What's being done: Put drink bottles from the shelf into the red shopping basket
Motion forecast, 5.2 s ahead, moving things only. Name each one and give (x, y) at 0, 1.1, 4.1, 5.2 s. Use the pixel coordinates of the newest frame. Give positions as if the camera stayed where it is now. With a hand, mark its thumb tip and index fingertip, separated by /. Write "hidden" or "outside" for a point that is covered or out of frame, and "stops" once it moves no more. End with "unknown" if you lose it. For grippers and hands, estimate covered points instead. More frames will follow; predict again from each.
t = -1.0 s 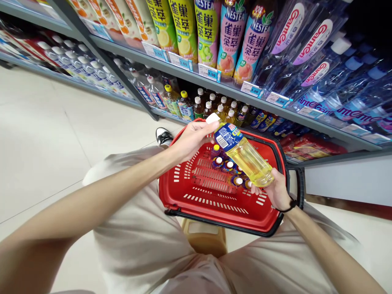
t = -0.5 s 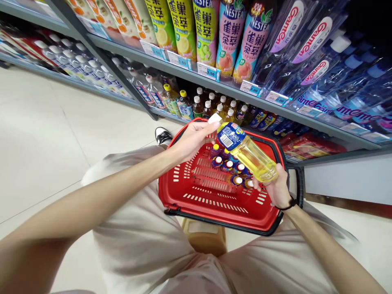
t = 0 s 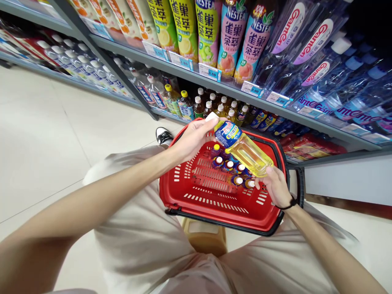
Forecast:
yellow drink bottle with blue label and white cap: (243, 149) (257, 154) (231, 179) (235, 179)
left hand: (220, 119)/(228, 122) (225, 125)/(227, 131) (230, 183)/(230, 176) unknown
right hand: (265, 167)/(256, 168) (263, 176)/(260, 164) (252, 186)/(254, 182) (250, 188)/(249, 189)

